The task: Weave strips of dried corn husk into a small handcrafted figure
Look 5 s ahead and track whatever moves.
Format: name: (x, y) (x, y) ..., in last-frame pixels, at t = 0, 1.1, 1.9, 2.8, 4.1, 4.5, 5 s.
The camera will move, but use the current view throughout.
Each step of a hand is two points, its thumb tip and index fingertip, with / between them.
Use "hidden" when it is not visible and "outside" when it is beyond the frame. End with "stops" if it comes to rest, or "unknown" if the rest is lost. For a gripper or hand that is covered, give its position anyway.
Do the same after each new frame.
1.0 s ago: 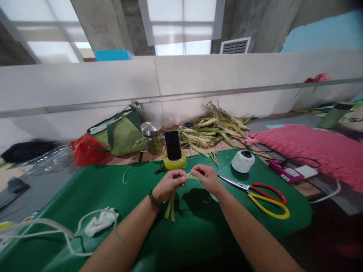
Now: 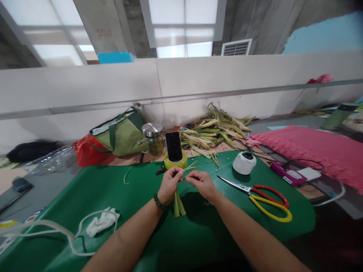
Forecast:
bundle of corn husk strips: (178, 196) (180, 198) (187, 201) (187, 203) (175, 191) (175, 192) (177, 197)
scissors with red and yellow handles: (256, 195) (256, 195) (256, 195) (256, 195) (252, 194) (270, 214) (222, 224)
left hand: (186, 171)/(183, 174) (189, 175)/(187, 180) (189, 178)/(187, 184) (193, 176)/(188, 182) (180, 166)/(176, 169) (179, 166)/(175, 168) (181, 170)/(178, 174)
right hand: (186, 178)/(187, 183) (188, 176)/(192, 184) (191, 180)/(194, 183) (189, 181)/(191, 186) (266, 200)/(253, 187) (261, 223)/(249, 205) (222, 201)/(205, 225)

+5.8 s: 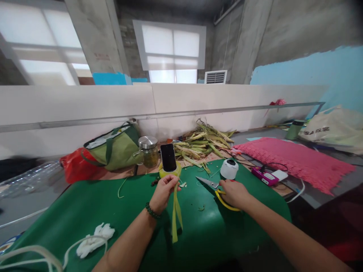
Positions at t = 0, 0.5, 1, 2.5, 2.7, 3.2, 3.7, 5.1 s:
bundle of corn husk strips: (176, 202) (171, 201) (179, 202) (186, 201) (187, 204) (188, 201) (187, 200) (177, 194)
left hand: (181, 177)/(176, 181) (178, 176)/(174, 180) (178, 179)/(177, 185) (181, 180)/(174, 182) (180, 183)/(178, 185) (182, 181)/(182, 183) (181, 180)/(178, 182) (173, 177)/(175, 181)
right hand: (225, 193)/(224, 189) (173, 180)/(176, 182) (176, 176)/(179, 181) (181, 175)/(179, 169) (180, 177)/(178, 172) (183, 171)/(179, 170) (179, 177)/(181, 182) (176, 175)/(175, 180)

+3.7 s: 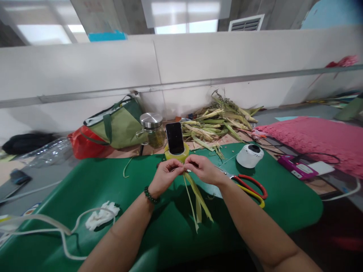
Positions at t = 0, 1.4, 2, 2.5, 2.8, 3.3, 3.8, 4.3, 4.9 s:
bundle of corn husk strips: (192, 190) (181, 183) (185, 182) (185, 179) (181, 172) (181, 173) (180, 181) (177, 184) (177, 183)
left hand: (187, 168)/(183, 169) (177, 164)/(179, 168) (178, 164)/(180, 169) (177, 164)/(177, 167) (175, 160)/(173, 159) (171, 161)/(168, 176) (174, 157)/(172, 172) (175, 160)/(174, 179) (172, 158)/(169, 174)
right hand: (184, 165)/(187, 170) (181, 162)/(180, 166) (181, 163)/(181, 168) (187, 158)/(185, 162) (188, 158)/(188, 163) (182, 161)/(185, 166) (183, 164)/(183, 167) (181, 168)/(184, 172) (182, 165)/(182, 169)

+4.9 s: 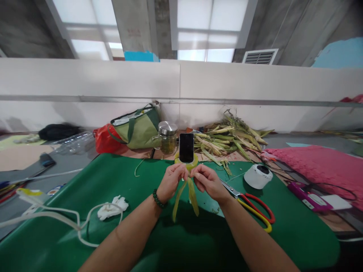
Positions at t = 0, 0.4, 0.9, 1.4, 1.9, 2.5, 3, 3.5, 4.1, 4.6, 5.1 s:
bundle of corn husk strips: (188, 187) (195, 192) (196, 191) (194, 192) (191, 196) (196, 199) (195, 196) stops
left hand: (186, 164)/(182, 178) (187, 162)/(186, 175) (189, 166)/(188, 180) (192, 169)/(189, 175) (192, 175)/(191, 175) (192, 179)/(192, 181) stops
right hand: (194, 172)/(193, 176) (199, 167)/(198, 170) (193, 173)/(193, 178) (192, 172)/(193, 177) (192, 172)/(194, 177) (189, 176)/(193, 181) (193, 173)/(190, 175) (195, 172)/(194, 176) (196, 173)/(192, 172) (195, 175)/(191, 175) (194, 176)/(191, 176)

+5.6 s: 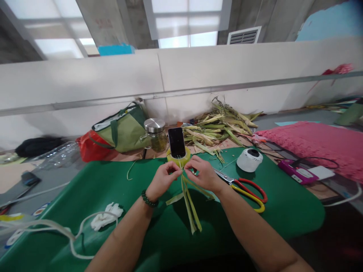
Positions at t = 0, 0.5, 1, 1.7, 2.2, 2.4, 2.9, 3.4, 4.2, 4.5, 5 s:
bundle of corn husk strips: (185, 190) (185, 189) (184, 190) (187, 193) (185, 189) (186, 190) (187, 190) (181, 184) stops
left hand: (185, 171)/(179, 174) (184, 170)/(179, 172) (184, 170)/(178, 172) (185, 169)/(180, 173) (184, 168)/(177, 172) (185, 169)/(178, 173) (184, 171)/(177, 173) (176, 168)/(175, 170) (183, 168)/(179, 163) (182, 164)/(178, 160) (184, 167)/(180, 170)
right hand: (187, 170)/(186, 172) (186, 171)/(185, 170) (183, 172)/(185, 175) (183, 176)/(186, 176) (182, 170)/(186, 174) (182, 174)/(183, 177) (183, 172)/(185, 176) (179, 170)/(174, 166) (179, 171)/(183, 171) (180, 169)/(184, 169) (182, 167)/(185, 168)

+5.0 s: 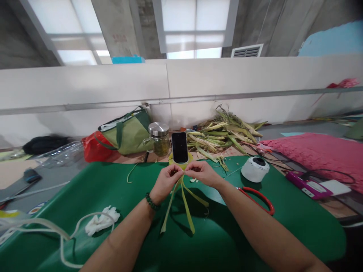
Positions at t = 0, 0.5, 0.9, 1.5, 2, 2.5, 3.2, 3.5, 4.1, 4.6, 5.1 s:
bundle of corn husk strips: (181, 189) (182, 187) (183, 187) (182, 185) (183, 186) (183, 196) (185, 198) (186, 199) (183, 196) stops
left hand: (187, 171)/(182, 175) (188, 170)/(182, 174) (188, 170)/(183, 174) (186, 169)/(182, 172) (185, 167)/(180, 172) (186, 176)/(185, 180) (186, 182)/(186, 181) (186, 181)/(187, 183) (186, 174)/(184, 177) stops

